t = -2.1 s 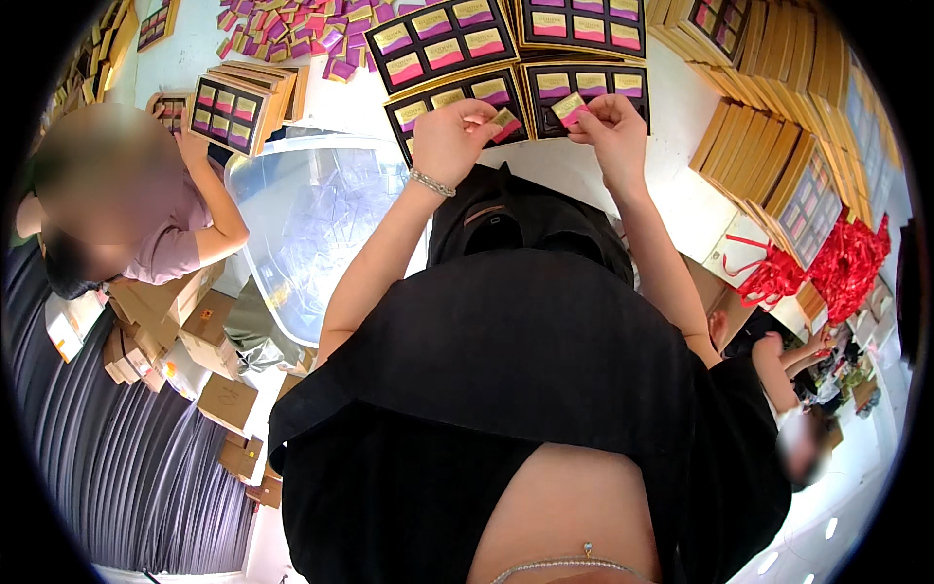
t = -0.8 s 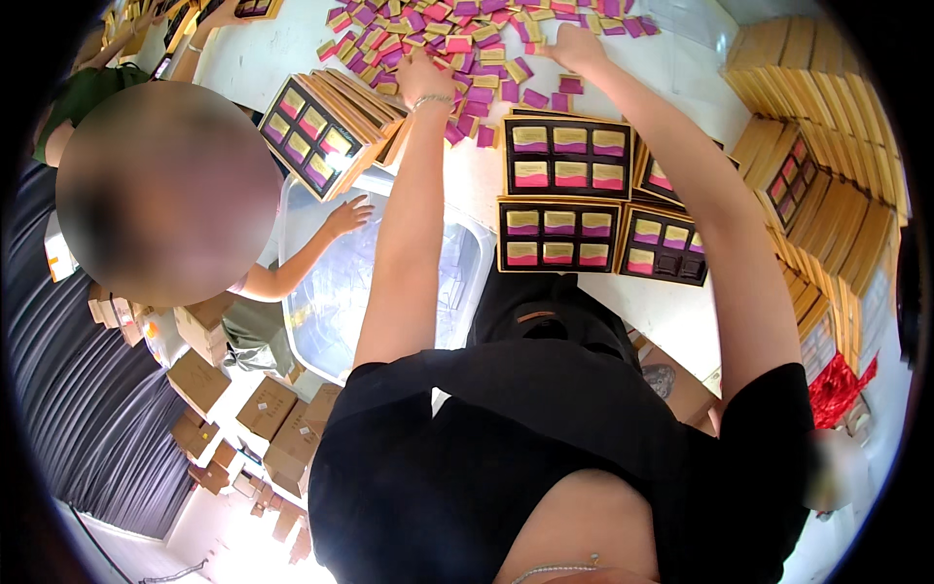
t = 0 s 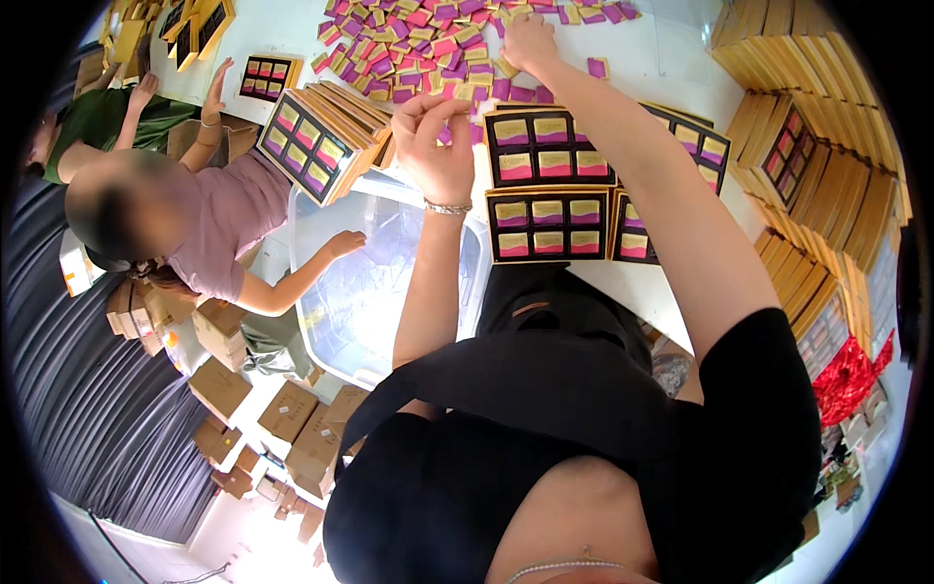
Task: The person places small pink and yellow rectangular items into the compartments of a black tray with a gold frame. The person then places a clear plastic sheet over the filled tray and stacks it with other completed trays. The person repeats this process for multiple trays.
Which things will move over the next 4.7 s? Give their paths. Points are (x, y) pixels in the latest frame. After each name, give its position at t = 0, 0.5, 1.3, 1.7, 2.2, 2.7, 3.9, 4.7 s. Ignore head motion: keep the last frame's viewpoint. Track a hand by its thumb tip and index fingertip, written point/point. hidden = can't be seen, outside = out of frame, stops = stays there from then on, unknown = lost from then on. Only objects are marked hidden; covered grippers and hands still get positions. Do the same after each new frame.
pink and gold rectangular item: hidden (675, 117) (687, 246) (692, 253) stops
clear plastic sheet: hidden hidden hidden hidden (614, 63) (545, 111) (632, 207) (550, 119)
left hand: (458, 107)/(456, 96) (652, 262)/(664, 255) (643, 264)/(663, 244) (602, 250)/(602, 210) (498, 127)/(473, 96) (447, 99)/(465, 53) (537, 155)/(509, 88) (512, 171)/(483, 79)
right hand: (505, 42)/(523, 23) (666, 130)/(668, 109) (678, 273)/(685, 254) (662, 48)/(703, 35) (625, 100)/(640, 29) (602, 165)/(561, 104) (663, 217)/(669, 215) (574, 175)/(547, 85)

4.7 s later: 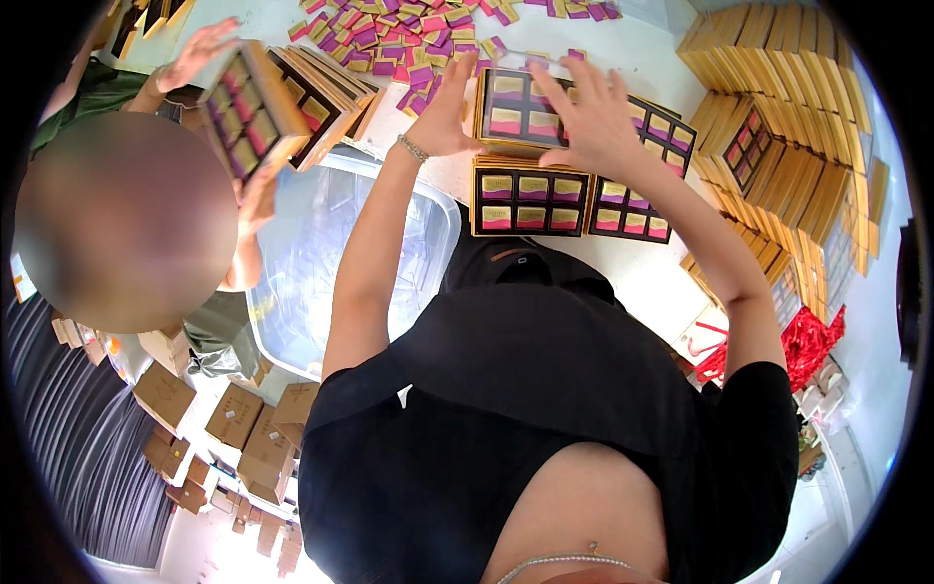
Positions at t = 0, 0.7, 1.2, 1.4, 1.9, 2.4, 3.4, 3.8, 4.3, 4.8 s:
black tray with gold frame: (531, 111) (531, 111) (533, 112) (531, 106) (749, 146) (750, 151) (750, 151) (750, 151) hidden hidden
black tray with gold frame: (652, 139) (652, 139) (652, 139) (652, 139) (652, 139) (652, 139) (652, 139) (649, 129) (775, 153) (770, 158)
clear plastic sheet: (531, 99) (532, 109) (531, 113) (526, 107) (747, 146) (750, 151) (750, 151) (750, 151) hidden hidden
clear plastic sheet: hidden hidden hidden hidden hidden hidden (647, 126) (644, 128) (773, 153) (770, 158)
left hand: (488, 147)/(470, 56) (482, 148)/(469, 64) (481, 148)/(470, 63) (485, 154)/(469, 69) (537, 77)/(525, 34) (586, 61)/(556, 9) (585, 141)/(603, 56) (576, 149)/(605, 63) (625, 12)/outside (610, 1)/outside
right hand: (553, 152)/(543, 66) (533, 149)/(506, 84) (540, 148)/(509, 85) (542, 137)/(514, 74) (728, 111)/(760, 105) (695, 2)/outside (637, 167)/(649, 97) (635, 161)/(639, 97) (732, 145)/(769, 136) (690, 8)/outside

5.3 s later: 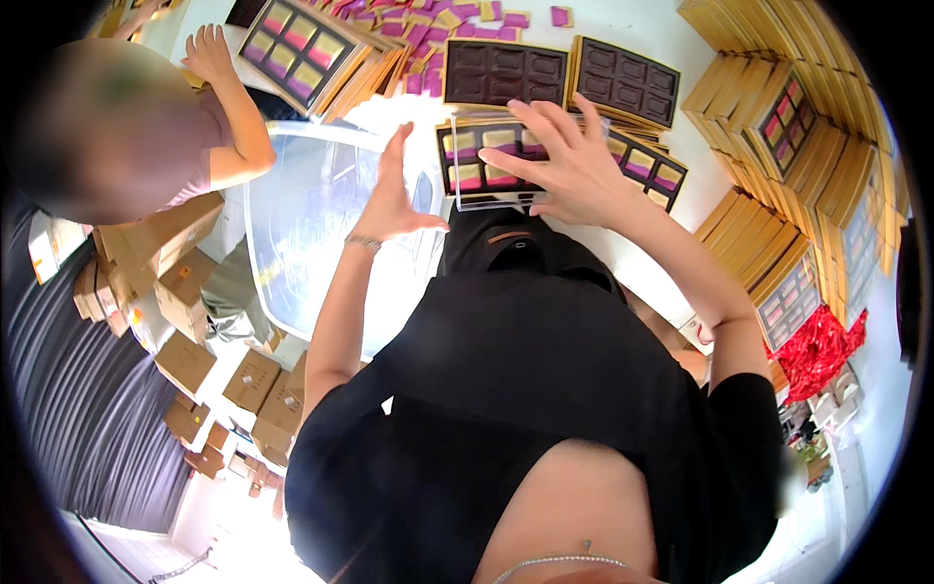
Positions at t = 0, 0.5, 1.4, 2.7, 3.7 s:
black tray with gold frame: (501, 161) (501, 161) (497, 158) (803, 132) (818, 131)
clear plastic sheet: (518, 158) (500, 157) (495, 158) (804, 131) (818, 131)
left hand: (452, 220)/(411, 121) (472, 197)/(428, 112) (472, 197)/(437, 107) outside outside
right hand: (540, 203)/(494, 144) (515, 196)/(463, 152) (507, 200)/(462, 156) (768, 106)/(800, 96) (715, 159)/(760, 144)

